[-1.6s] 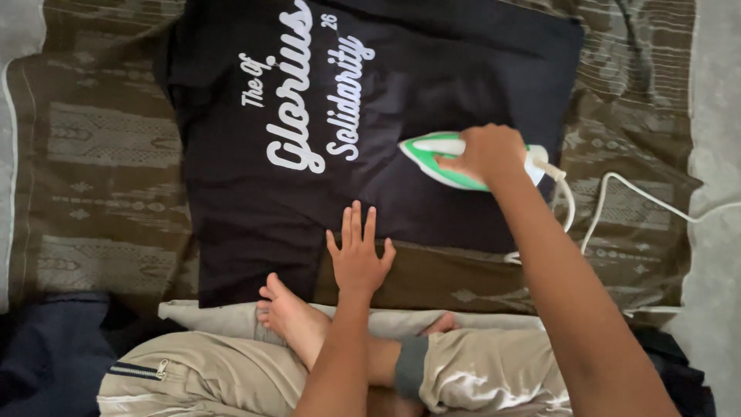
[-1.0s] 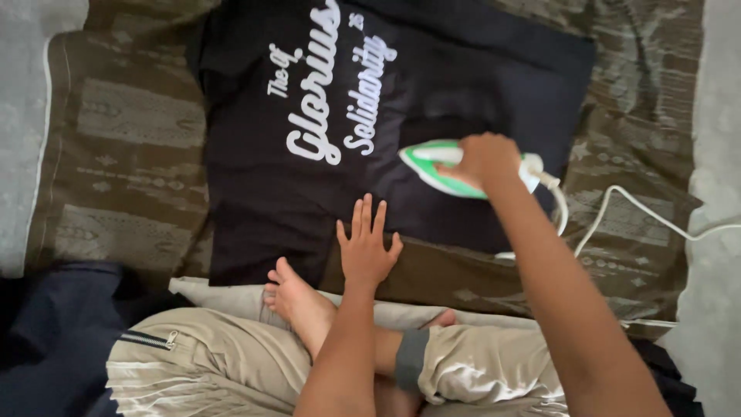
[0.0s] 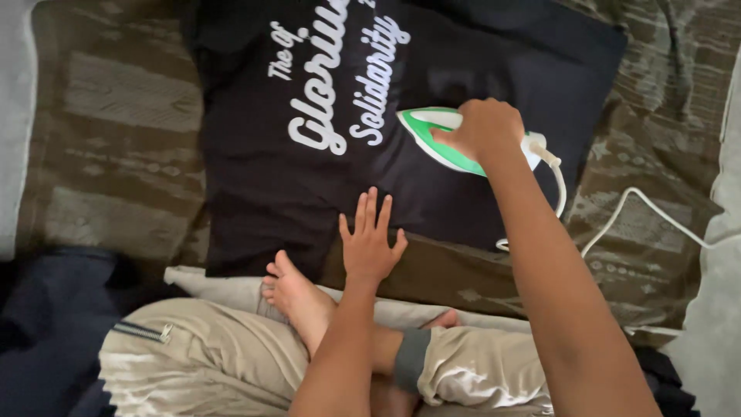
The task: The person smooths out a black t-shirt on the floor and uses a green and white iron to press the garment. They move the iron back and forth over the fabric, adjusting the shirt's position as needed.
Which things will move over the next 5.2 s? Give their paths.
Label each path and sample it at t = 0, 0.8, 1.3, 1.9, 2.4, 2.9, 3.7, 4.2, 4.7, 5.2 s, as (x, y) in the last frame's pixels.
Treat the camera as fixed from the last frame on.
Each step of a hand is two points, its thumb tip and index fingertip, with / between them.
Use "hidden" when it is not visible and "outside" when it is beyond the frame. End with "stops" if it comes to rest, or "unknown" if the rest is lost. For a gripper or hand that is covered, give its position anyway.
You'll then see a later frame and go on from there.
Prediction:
green and white iron: (468, 140) (428, 191) (414, 176) (391, 168) (377, 157) (356, 150) (317, 137) (295, 131) (277, 128) (264, 118)
left hand: (399, 232)/(389, 196) (265, 214)/(246, 184) (269, 215)/(249, 182) (269, 212)/(248, 179) (270, 212)/(247, 179) (271, 209)/(248, 177) (269, 210)/(246, 176) (264, 210)/(240, 177) stops
right hand: (428, 138)/(461, 125) (390, 202)/(424, 180) (380, 191)/(410, 163) (358, 180)/(394, 158) (343, 161)/(379, 140) (316, 152)/(359, 134) (276, 140)/(319, 124) (254, 138)/(295, 114) (235, 139)/(277, 116) (222, 130)/(264, 106)

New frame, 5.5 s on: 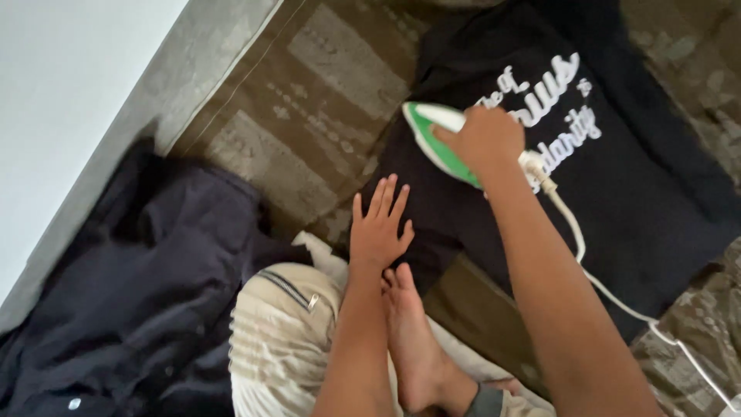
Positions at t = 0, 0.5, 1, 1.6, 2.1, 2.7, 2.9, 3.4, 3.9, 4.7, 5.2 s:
green and white iron: (467, 145) (518, 241) (598, 338) (507, 221) (493, 212) (549, 273) (508, 236) (460, 180) (551, 287) (476, 159) (572, 252)
right hand: (428, 129)/(471, 129) (490, 223)/(521, 230) (572, 318)/(595, 329) (477, 207)/(503, 210) (466, 199)/(493, 204) (518, 264)/(548, 260) (476, 230)/(507, 231) (424, 170)/(460, 172) (523, 266)/(552, 274) (441, 144)/(473, 148) (547, 223)/(569, 235)

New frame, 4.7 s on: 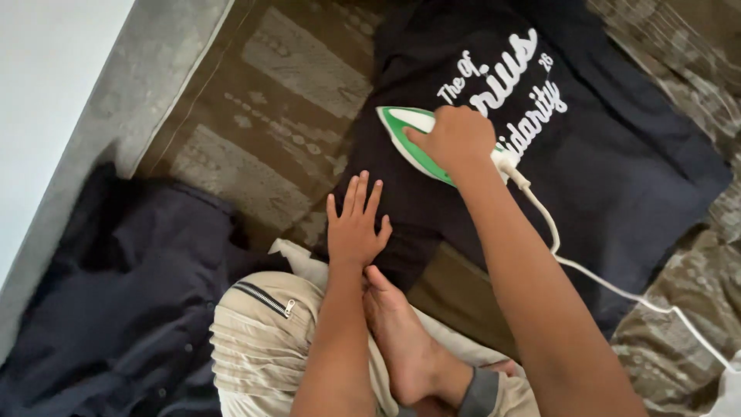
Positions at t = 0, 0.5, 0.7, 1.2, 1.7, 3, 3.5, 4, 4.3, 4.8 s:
green and white iron: (441, 145) (549, 226) (592, 262) (592, 225) (570, 213) (462, 120) (450, 113) (436, 117) (424, 122) (422, 135)
right hand: (404, 133)/(438, 134) (520, 200)/(545, 210) (566, 233)/(597, 247) (566, 202)/(600, 214) (539, 209)/(569, 203) (426, 115)/(467, 106) (416, 93)/(456, 87) (401, 111)/(437, 99) (385, 113)/(423, 104) (385, 133)/(423, 123)

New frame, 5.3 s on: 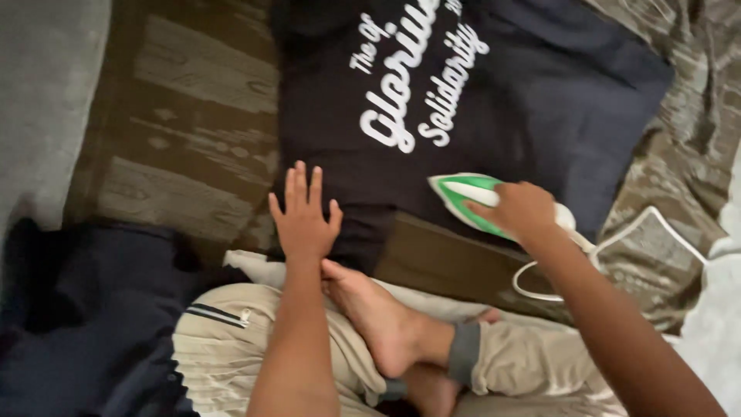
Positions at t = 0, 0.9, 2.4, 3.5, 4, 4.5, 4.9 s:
green and white iron: (498, 207) (432, 179) (448, 191) (602, 195) (557, 180) (445, 157) (383, 137)
right hand: (467, 204)/(499, 202) (392, 176)/(424, 172) (407, 187)/(438, 187) (595, 159)/(619, 183) (528, 183)/(559, 186) (412, 172)/(445, 158) (340, 146)/(379, 133)

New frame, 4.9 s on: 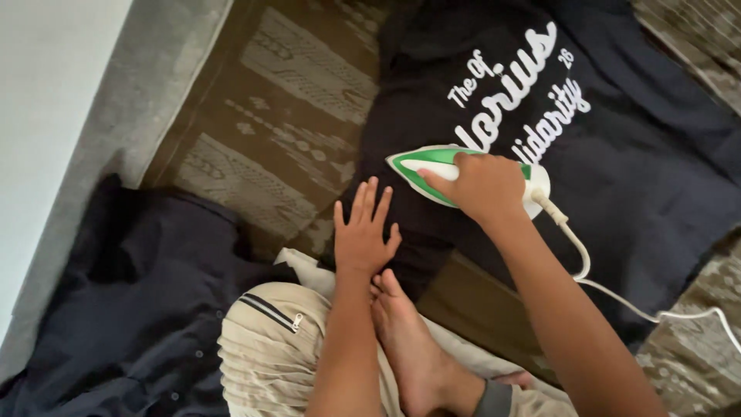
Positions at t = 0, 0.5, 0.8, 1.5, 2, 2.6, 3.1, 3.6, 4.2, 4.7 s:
green and white iron: (467, 178) (436, 147) (436, 140) (443, 121) (457, 113) (457, 125) (525, 270) (524, 272) (520, 268) (443, 244)
left hand: (395, 226)/(391, 187) (394, 222)/(389, 185) (394, 222)/(389, 184) (393, 222)/(389, 184) (393, 224)/(389, 185) (395, 225)/(390, 186) (403, 230)/(388, 189) (176, 358)/(183, 321) (326, 270)/(316, 247) (331, 283)/(306, 288)
right hand: (423, 177)/(462, 172) (389, 135)/(434, 136) (389, 132)/(435, 132) (395, 99)/(444, 105) (413, 90)/(458, 95) (415, 104)/(459, 104) (495, 252)/(527, 248) (502, 257)/(527, 239) (496, 255)/(519, 239) (423, 233)/(441, 213)

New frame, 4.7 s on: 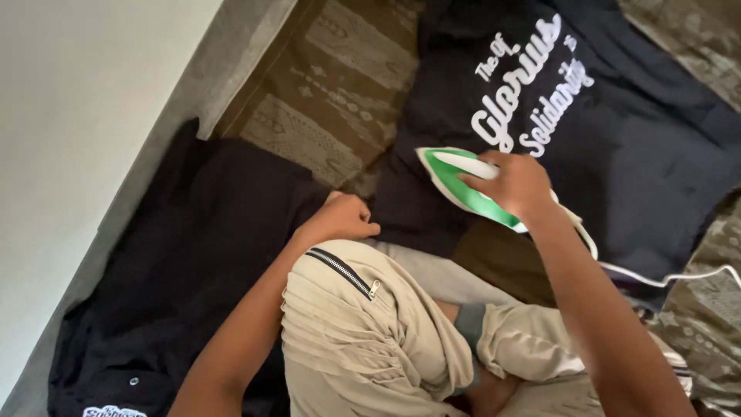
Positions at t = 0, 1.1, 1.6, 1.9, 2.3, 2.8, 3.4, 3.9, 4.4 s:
green and white iron: (483, 188) (462, 187) (457, 169) (461, 181) (457, 201) (444, 183) (440, 211) (433, 200) (442, 217)
left hand: (379, 228)/(356, 233) (378, 179)/(374, 187) (382, 180)/(370, 189) (388, 191)/(367, 193) (373, 208)/(362, 191) (371, 209)/(358, 187) (363, 219)/(355, 192) stops
right hand: (466, 176)/(480, 161) (437, 189)/(452, 173) (432, 154)/(455, 145) (433, 166)/(451, 155) (431, 194)/(445, 177) (416, 171)/(440, 161) (410, 215)/(420, 197) (405, 196)/(422, 183) (418, 216)/(433, 200)

